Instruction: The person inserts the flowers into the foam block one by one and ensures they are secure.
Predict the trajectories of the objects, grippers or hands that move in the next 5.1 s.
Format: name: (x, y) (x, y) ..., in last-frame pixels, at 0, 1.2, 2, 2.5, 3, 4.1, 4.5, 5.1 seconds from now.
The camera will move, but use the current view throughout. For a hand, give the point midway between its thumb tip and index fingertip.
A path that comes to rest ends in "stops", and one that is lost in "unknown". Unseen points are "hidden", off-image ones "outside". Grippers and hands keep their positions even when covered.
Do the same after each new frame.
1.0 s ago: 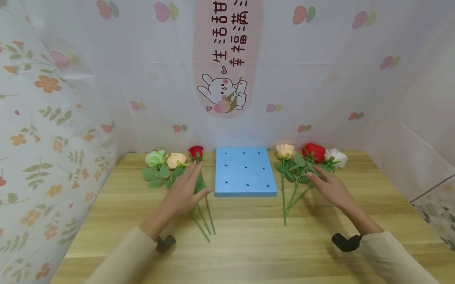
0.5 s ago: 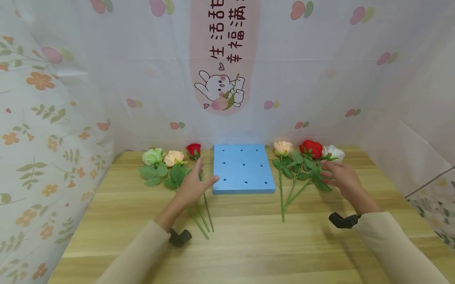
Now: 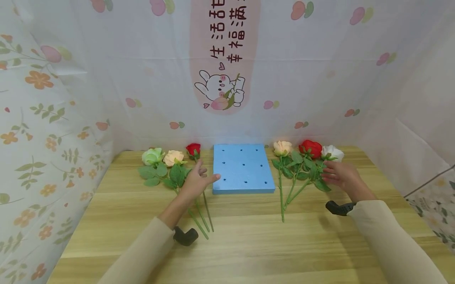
white rose with leafy stem: (318, 170) (318, 169) (324, 167) (327, 156) (321, 133) (301, 117) (297, 118) (292, 118)
left hand: (212, 167) (218, 176) (217, 178) (216, 179) (216, 180) stops
right hand: (326, 163) (323, 166) (329, 165) (332, 154) (326, 131) (306, 114) (301, 115) (296, 116)

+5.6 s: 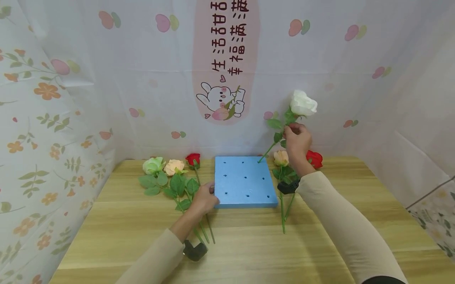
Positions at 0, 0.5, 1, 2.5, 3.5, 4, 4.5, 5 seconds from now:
large red rose with leafy stem: (310, 166) (310, 166) (310, 166) (310, 166) (299, 179) (299, 179) (302, 179) (308, 172)
right hand: (289, 126) (282, 124) (283, 126) (315, 153) (306, 176) (302, 179) (305, 179) (313, 172)

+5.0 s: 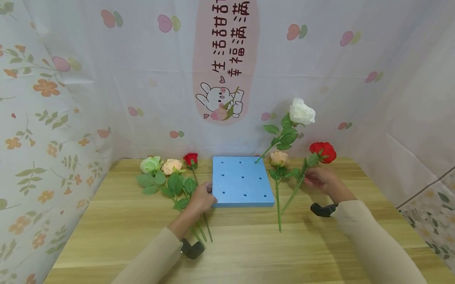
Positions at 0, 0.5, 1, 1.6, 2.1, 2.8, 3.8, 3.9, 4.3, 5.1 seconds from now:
large red rose with leafy stem: (306, 170) (312, 163) (315, 158) (315, 148) (312, 143) (290, 130) (265, 126) (264, 126) (255, 126) (263, 126)
right hand: (308, 172) (314, 167) (316, 159) (312, 152) (308, 146) (282, 136) (261, 130) (260, 131) (251, 131) (259, 130)

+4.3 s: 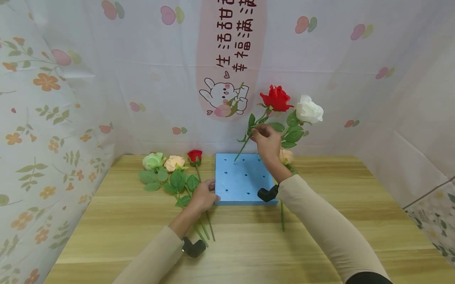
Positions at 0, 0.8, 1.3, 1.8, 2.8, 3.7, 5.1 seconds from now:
peach rose with leafy stem: (284, 166) (284, 166) (284, 166) (284, 166) (284, 166) (280, 175) (286, 174)
right hand: (256, 129) (263, 128) (263, 131) (265, 132) (284, 154) (288, 176) (291, 179)

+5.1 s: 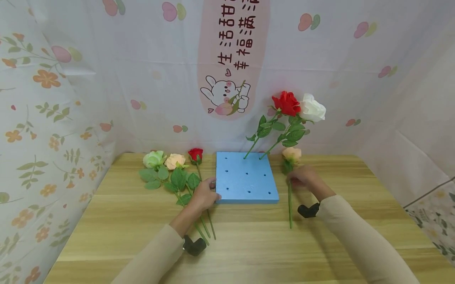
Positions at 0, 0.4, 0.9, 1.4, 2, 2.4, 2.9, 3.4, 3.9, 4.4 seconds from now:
peach rose with leafy stem: (289, 174) (296, 170) (308, 162) (317, 154) (324, 149) (323, 142) (299, 132) (273, 128) (255, 121) (249, 121)
right hand: (292, 178) (299, 172) (309, 166) (316, 159) (320, 153) (316, 148) (294, 136) (269, 132) (251, 128) (246, 128)

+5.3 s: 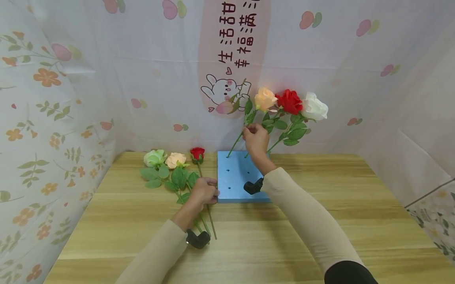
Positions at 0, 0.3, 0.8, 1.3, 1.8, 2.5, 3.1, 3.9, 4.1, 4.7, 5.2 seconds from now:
small red rose with bare stem: (203, 184) (203, 184) (203, 184) (203, 184) (203, 184) (203, 184) (203, 185) (212, 172) (213, 158) (224, 139) (209, 132)
left hand: (220, 187) (220, 188) (220, 187) (220, 186) (208, 181) (208, 197) (206, 200) (212, 183) (216, 173) (235, 162) (224, 153)
right hand: (247, 128) (247, 128) (246, 130) (254, 138) (274, 153) (278, 175) (277, 179) stops

